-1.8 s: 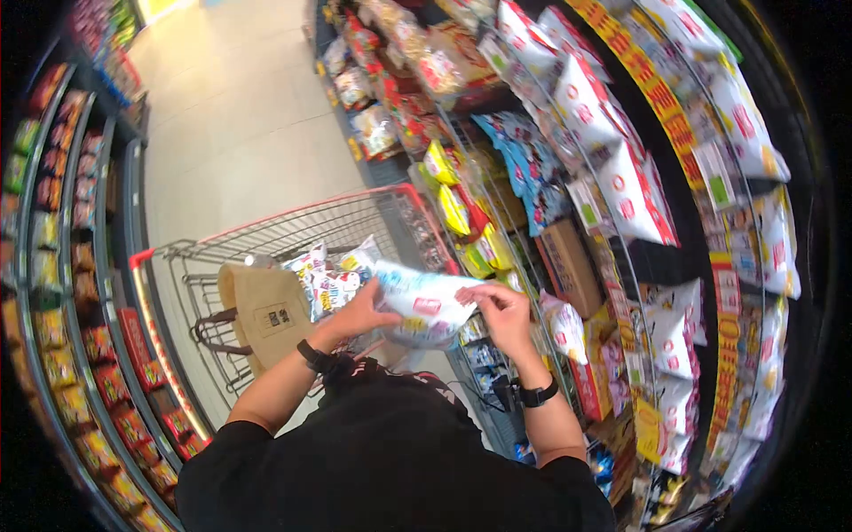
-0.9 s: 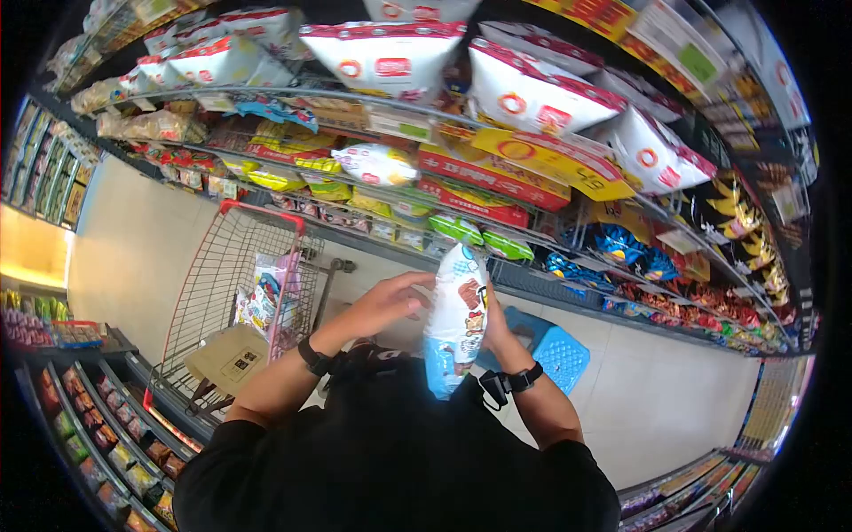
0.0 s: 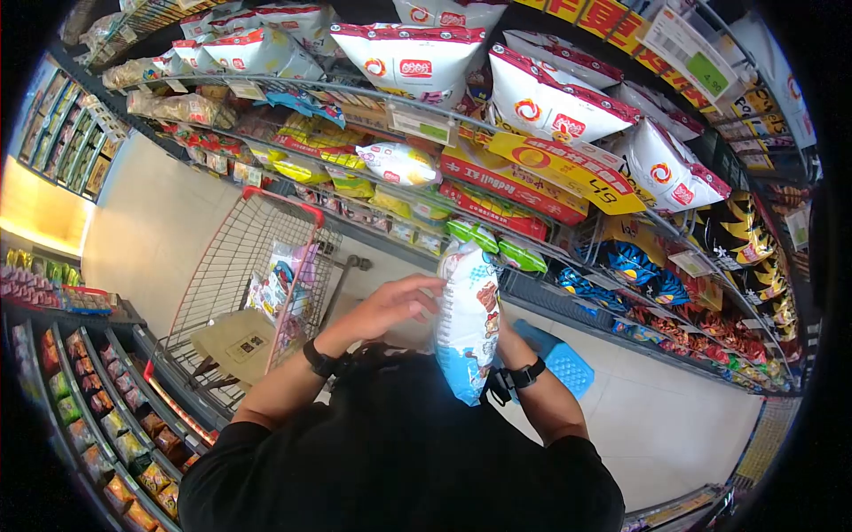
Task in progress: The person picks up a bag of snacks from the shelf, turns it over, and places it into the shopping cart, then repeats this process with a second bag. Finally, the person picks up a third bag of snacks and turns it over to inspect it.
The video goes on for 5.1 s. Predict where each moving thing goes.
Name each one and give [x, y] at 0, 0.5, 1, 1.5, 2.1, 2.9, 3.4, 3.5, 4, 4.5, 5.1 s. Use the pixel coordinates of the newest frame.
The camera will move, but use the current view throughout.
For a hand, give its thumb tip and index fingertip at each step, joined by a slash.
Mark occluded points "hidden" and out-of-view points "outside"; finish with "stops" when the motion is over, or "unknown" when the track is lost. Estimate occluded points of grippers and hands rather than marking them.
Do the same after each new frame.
blue and white Hello Kitty snack bag: [467, 319] [425, 276] [393, 268] [363, 320] [380, 307] [293, 261] [304, 247] stops
left hand: [420, 307]/[443, 284] [377, 272]/[387, 233] [352, 226]/[379, 233] [350, 300]/[376, 303] [329, 316]/[337, 305] [254, 260]/[261, 263] [66, 360]/[72, 284] [75, 396]/[28, 322] unknown
right hand: [470, 286]/[454, 283] [447, 247]/[437, 244] [372, 302]/[394, 249] [442, 303]/[438, 293] [359, 314]/[363, 295] [331, 240]/[348, 218] [420, 187]/[436, 158] [422, 188]/[435, 164] [406, 177]/[409, 151] [403, 187]/[406, 155] [406, 225]/[410, 208]

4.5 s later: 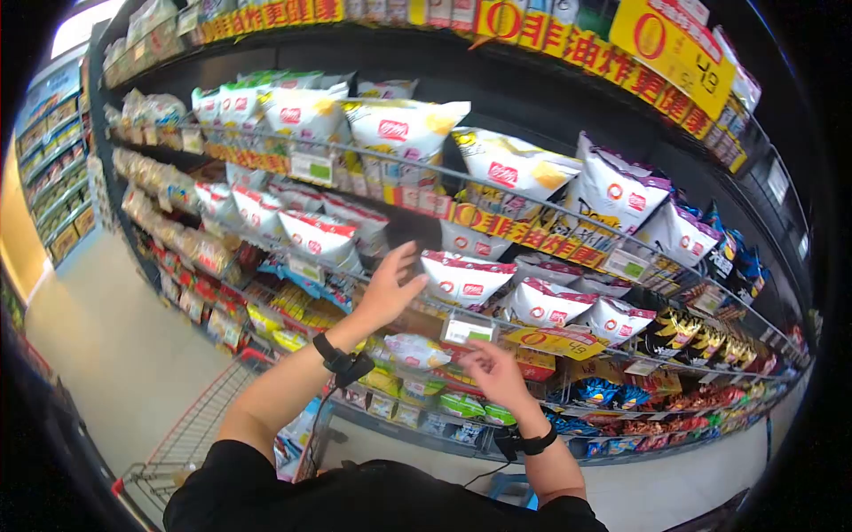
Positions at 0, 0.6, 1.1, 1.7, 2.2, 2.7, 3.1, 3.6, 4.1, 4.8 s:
white chip bag with maroon trim: [463, 281] [471, 281] [465, 398] [510, 435] [533, 442] [527, 439] [511, 404] [504, 409] [421, 437] [348, 432]
left hand: [424, 278]/[412, 246] [436, 265]/[435, 262] [445, 382]/[434, 375] [531, 462]/[546, 412] [553, 465]/[572, 411] [537, 455]/[563, 401] [516, 415]/[505, 372] [491, 439]/[487, 402] [425, 442]/[414, 425] [321, 430]/[319, 415]
right hand: [469, 365]/[467, 345] [471, 388]/[469, 378] [466, 441]/[485, 386] [551, 402]/[512, 400] [578, 411]/[542, 405] [580, 414]/[545, 403] [529, 419]/[545, 394] [518, 415]/[529, 396] [468, 438]/[467, 406] [353, 430]/[352, 420]

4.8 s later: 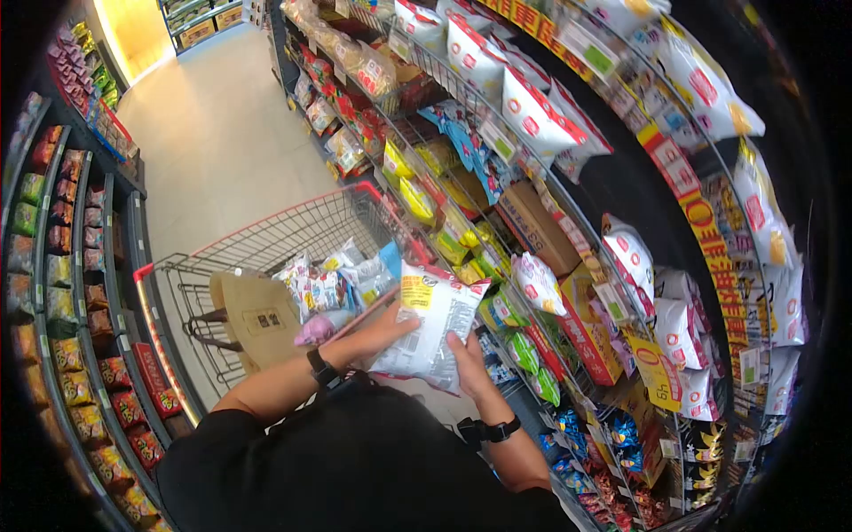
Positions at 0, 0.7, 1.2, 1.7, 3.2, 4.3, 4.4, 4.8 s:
white chip bag with maroon trim: [429, 323] [299, 287] [277, 290] stops
white chip bag with red trim: [535, 117] [535, 117] [548, 120] [522, 153] [525, 495] [507, 463] [511, 467] [486, 448]
left hand: [419, 317]/[422, 298] [287, 276]/[279, 264] [299, 296]/[301, 291] [318, 292]/[322, 286] [528, 502]/[555, 476] [505, 433]/[516, 432] [507, 444]/[518, 439] [498, 441]/[517, 449]
right hand: [448, 334]/[449, 319] [543, 148]/[582, 131] [580, 141]/[586, 144] [617, 189]/[616, 189] [570, 481]/[551, 456] [525, 505]/[548, 491] [528, 505]/[551, 492] [518, 506]/[532, 496]

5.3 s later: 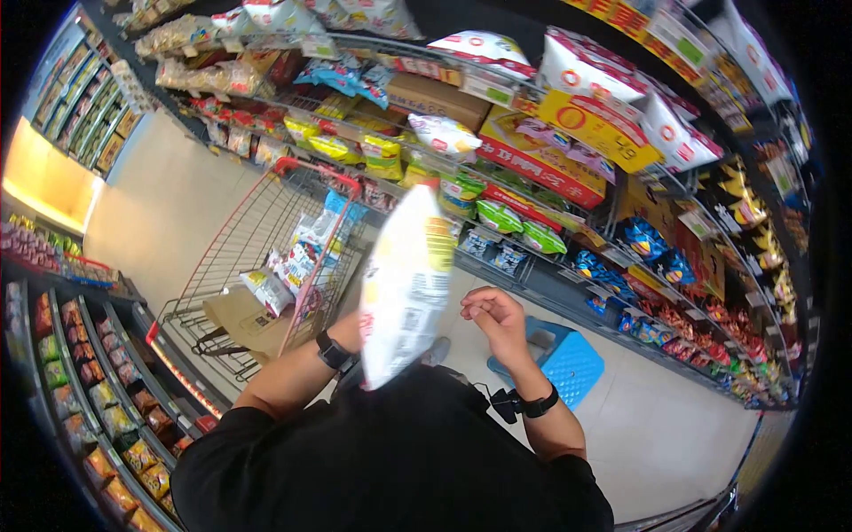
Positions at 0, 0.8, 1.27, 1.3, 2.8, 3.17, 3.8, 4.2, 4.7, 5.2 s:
white chip bag with red trim: [405, 286] [287, 247] [296, 250] [297, 245] [275, 220] stops
white chip bag with red trim: [377, 13] [377, 13] [377, 13] [377, 13] [321, 59] [348, 168] [408, 252] [448, 303] [491, 297] [457, 271]
left hand: [386, 268]/[426, 267] [254, 236]/[276, 232] [264, 248]/[279, 249] [266, 250]/[280, 253] [291, 214]/[300, 212] [282, 172]/[302, 156] [373, 225]/[393, 217] [414, 264]/[448, 268] [476, 276]/[480, 256] [418, 247]/[430, 217]
right hand: [472, 311]/[470, 300] [336, 214]/[333, 205] [340, 129]/[343, 116] [343, 115]/[346, 100] [335, 17]/[346, 12] [372, 96]/[379, 92] [432, 250]/[451, 192] [460, 331]/[481, 252] [526, 261]/[500, 257] [487, 228]/[461, 228]

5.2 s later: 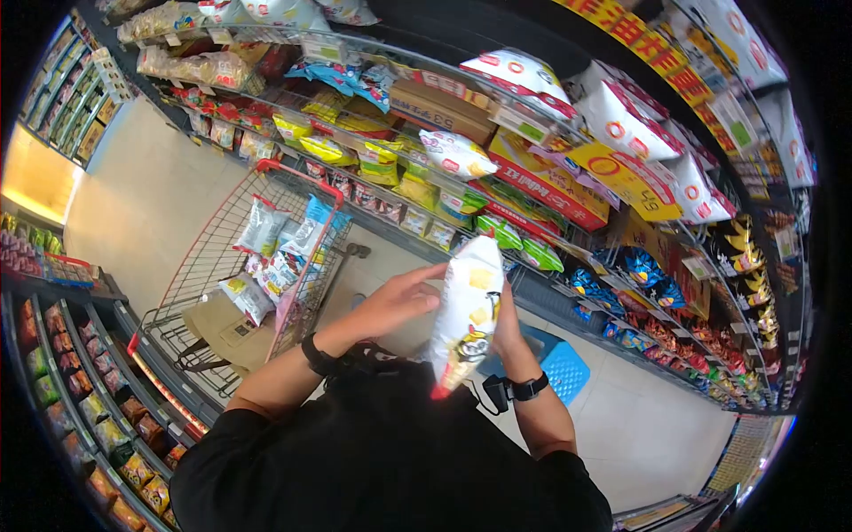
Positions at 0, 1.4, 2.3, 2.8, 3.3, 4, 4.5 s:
white chip bag with red trim: [467, 315] [269, 284] [256, 282] stops
white chip bag with maroon trim: [623, 125] [623, 125] [623, 125] [621, 121] [602, 97] [306, 241] [286, 252]
left hand: [436, 304]/[446, 266] [266, 256]/[268, 258] [359, 283]/[362, 281] [361, 303]/[362, 301] [335, 275]/[338, 271] [238, 229]/[282, 205] [202, 233]/[250, 213]
right hand: [501, 273]/[473, 268] outside [677, 151]/[682, 131] [651, 135]/[653, 113] [648, 106]/[649, 96] [299, 180]/[312, 166] [283, 195]/[276, 198]

